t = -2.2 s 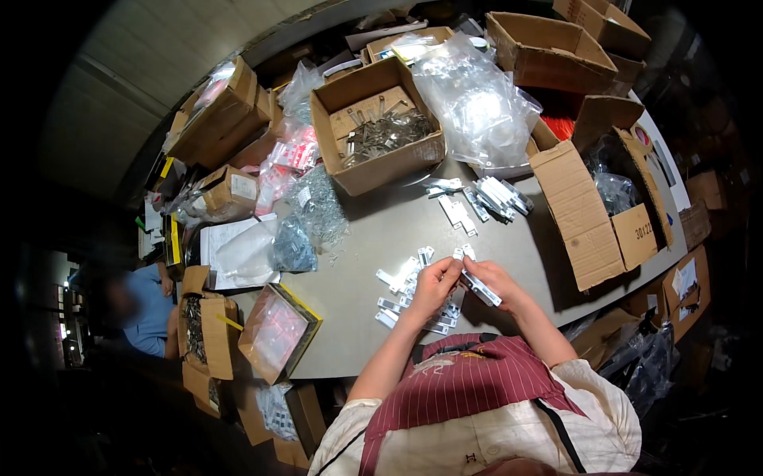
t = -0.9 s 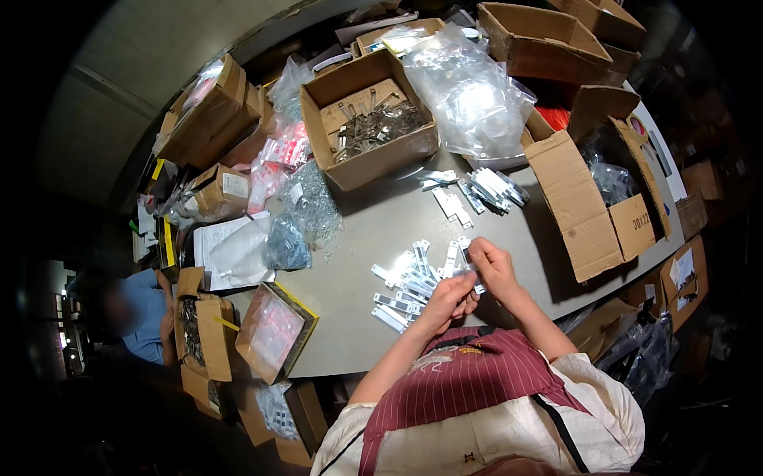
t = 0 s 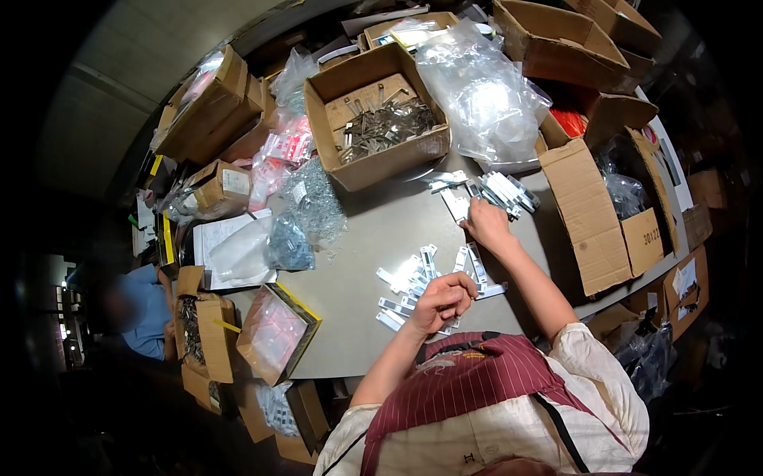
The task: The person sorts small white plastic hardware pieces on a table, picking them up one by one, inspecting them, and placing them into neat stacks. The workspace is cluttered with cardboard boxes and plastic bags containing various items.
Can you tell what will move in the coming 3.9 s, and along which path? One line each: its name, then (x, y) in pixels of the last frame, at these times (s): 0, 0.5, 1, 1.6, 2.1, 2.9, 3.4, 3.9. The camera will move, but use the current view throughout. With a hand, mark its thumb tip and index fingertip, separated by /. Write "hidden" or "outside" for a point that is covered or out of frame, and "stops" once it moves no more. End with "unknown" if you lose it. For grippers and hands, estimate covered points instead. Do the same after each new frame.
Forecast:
white plastic hardware piece: (465, 209) (477, 289) (487, 272) (475, 275) hidden hidden hidden hidden
white plastic hardware piece: (452, 206) (452, 206) (452, 206) (452, 206) (448, 202) (476, 293) (488, 271) (475, 277)
bunch of small metal clips: (451, 306) hidden hidden hidden (463, 327) (435, 298) (421, 283) (425, 273)
left hand: (461, 295)/(467, 296) (459, 271)/(457, 280) (457, 282)/(454, 293) (481, 290)/(470, 317) (481, 311)/(485, 333) (440, 278)/(449, 288) (429, 286)/(432, 275) (433, 279)/(435, 273)
right hand: (462, 225)/(475, 211) (481, 277)/(478, 285) (481, 251)/(473, 261) (469, 264)/(474, 268) (438, 214)/(458, 207) (479, 281)/(471, 290) (494, 264)/(489, 275) (479, 272)/(474, 281)

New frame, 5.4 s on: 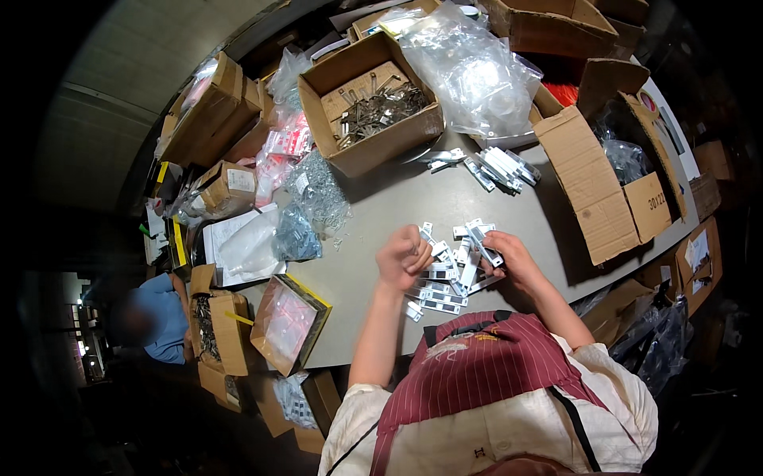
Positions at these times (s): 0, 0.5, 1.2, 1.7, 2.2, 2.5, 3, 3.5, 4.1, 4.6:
white plastic hardware piece: (485, 248) (482, 268) (497, 239) (482, 250) (472, 256) (471, 259) (477, 255) (482, 243) (479, 263) hidden
left hand: (412, 240)/(416, 249) (468, 250)/(469, 263) (452, 254)/(467, 270) (493, 264)/(494, 285) (488, 272)/(487, 296) (488, 274)/(486, 299) (472, 257)/(472, 265) (478, 269)/(472, 248) (468, 268)/(463, 265) (436, 242)/(442, 252)
right hand: (488, 240)/(482, 250) (476, 247)/(472, 266) (497, 220)/(484, 236) (481, 238)/(477, 243) (476, 248)/(475, 253) (474, 248)/(471, 257) (480, 238)/(468, 237) (485, 227)/(475, 234) (475, 248)/(467, 248) (446, 166)/(448, 156)

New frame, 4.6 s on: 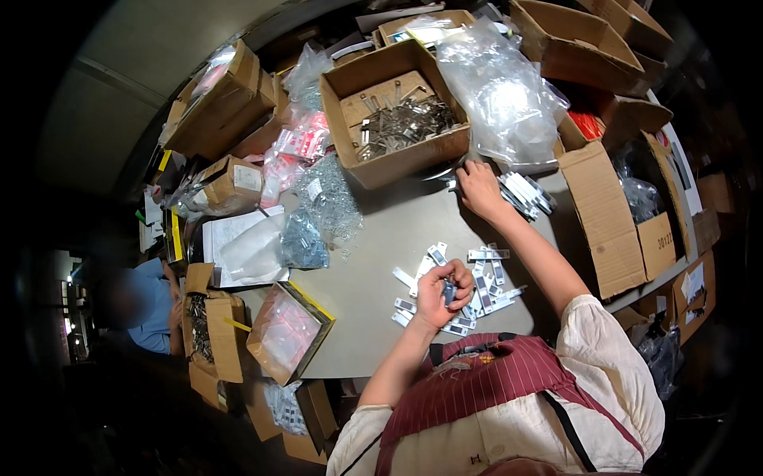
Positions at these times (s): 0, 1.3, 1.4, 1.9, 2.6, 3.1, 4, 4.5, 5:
white plastic hardware piece: (459, 174) (445, 300) (436, 310) (490, 292) (474, 290) hidden hidden hidden hidden
white plastic hardware piece: (455, 183) (455, 183) (455, 183) (455, 183) (455, 183) (456, 210) (455, 312) (467, 312) (472, 303)
bunch of small metal clips: (448, 289) hidden hidden (436, 322) (469, 335) (459, 326) hidden hidden hidden
left hand: (449, 266)/(454, 277) (398, 329)/(405, 342) (416, 305)/(426, 320) (434, 302)/(449, 317) (486, 336)/(483, 349) (463, 303)/(471, 319) (460, 286)/(463, 302) (472, 285)/(476, 299) (472, 295)/(480, 305)
right hand: (460, 187)/(463, 177) (451, 312)/(458, 300) (444, 322)/(455, 308) (488, 276)/(478, 278) (463, 280)/(465, 274) (459, 218)/(464, 208) (476, 300)/(470, 278) (487, 292)/(483, 277) (492, 283)/(484, 274)

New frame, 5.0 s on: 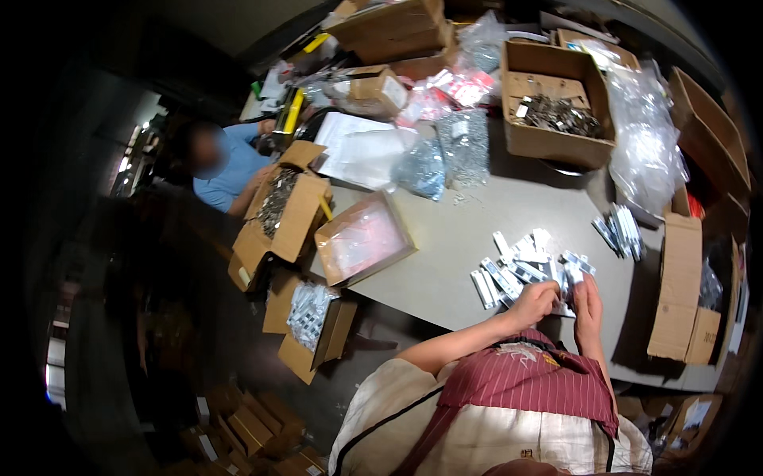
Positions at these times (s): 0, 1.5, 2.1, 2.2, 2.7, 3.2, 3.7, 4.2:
white plastic hardware piece: (571, 281) (568, 286) (565, 285) (566, 286) (579, 288) (578, 289) (573, 308) (575, 318)
bunch of small metal clips: hidden hidden (546, 313) (546, 314) (530, 298) (517, 282) (470, 251) (417, 216)
left hand: (553, 288)/(554, 302) (561, 316)/(549, 312) (557, 317)/(546, 314) (555, 319)/(545, 317) (542, 303)/(544, 312) (519, 258)/(526, 283) (507, 288)/(512, 296) (416, 197)/(425, 201)
right hand: (576, 287)/(571, 277) (565, 280)/(560, 275) (558, 284)/(560, 274) (559, 284)/(560, 272) (579, 277)/(563, 274) (579, 277)/(568, 276) (575, 294)/(566, 288) (581, 305)/(572, 301)

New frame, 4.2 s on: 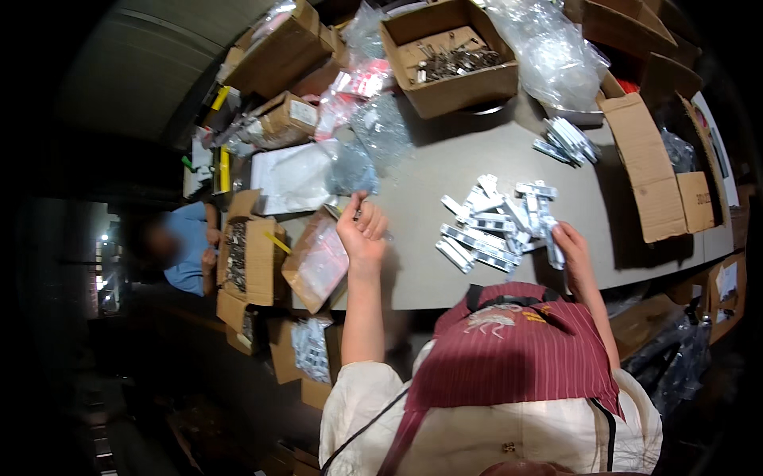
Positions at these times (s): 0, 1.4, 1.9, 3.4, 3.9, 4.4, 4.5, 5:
white plastic hardware piece: (553, 243) (538, 274) (544, 281) (490, 236) (494, 237) (486, 246) (470, 248) (445, 255)
left hand: (350, 195)/(359, 195) (466, 263)/(462, 254) (500, 283)/(500, 278) (458, 313)/(459, 310) (328, 215)/(324, 215) (279, 178)/(281, 169) (323, 196)/(326, 187) (443, 274)/(440, 282)
right hand: (556, 229)/(546, 229) (547, 266)/(540, 261) (552, 271)/(543, 269) (490, 230)/(490, 227) (497, 229)/(497, 227) (490, 233)/(486, 231) (477, 233)/(471, 229) (447, 245)/(440, 237)

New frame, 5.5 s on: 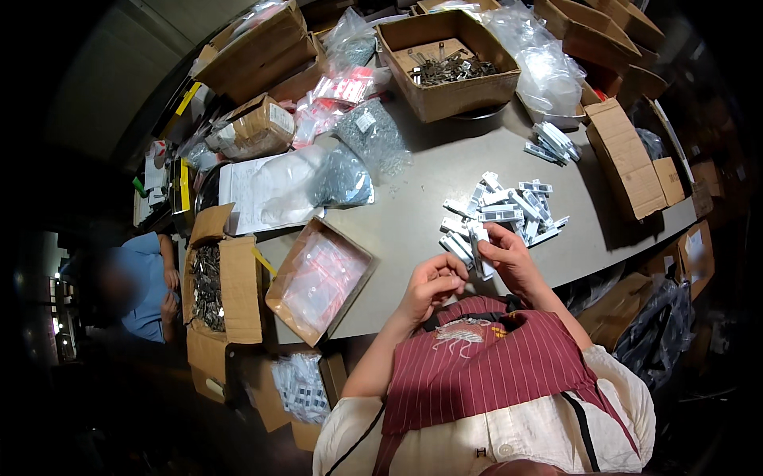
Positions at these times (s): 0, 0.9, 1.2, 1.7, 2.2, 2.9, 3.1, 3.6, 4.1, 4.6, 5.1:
white plastic hardware piece: (482, 251) (481, 252) (475, 248) (470, 248) (464, 248) (485, 255) (495, 255) (467, 259) (468, 242) (491, 235) hidden
left hand: (457, 279)/(462, 280) (466, 253)/(467, 267) (462, 252)/(465, 267) (475, 263)/(470, 254) (466, 269)/(469, 265) (261, 186)/(273, 173) (261, 179)/(269, 159) (344, 229)/(356, 218) (427, 241)/(428, 219) (474, 234)/(475, 211) (536, 191)/(524, 180)
right hand: (482, 242)/(474, 233) (478, 237)/(473, 243) (475, 241)/(474, 247) (469, 243)/(475, 239) (460, 251)/(469, 244) (482, 233)/(480, 240) (496, 232)/(488, 238) (471, 245)/(458, 250) (464, 253)/(464, 226) (536, 185)/(537, 177) (545, 145)/(554, 129)

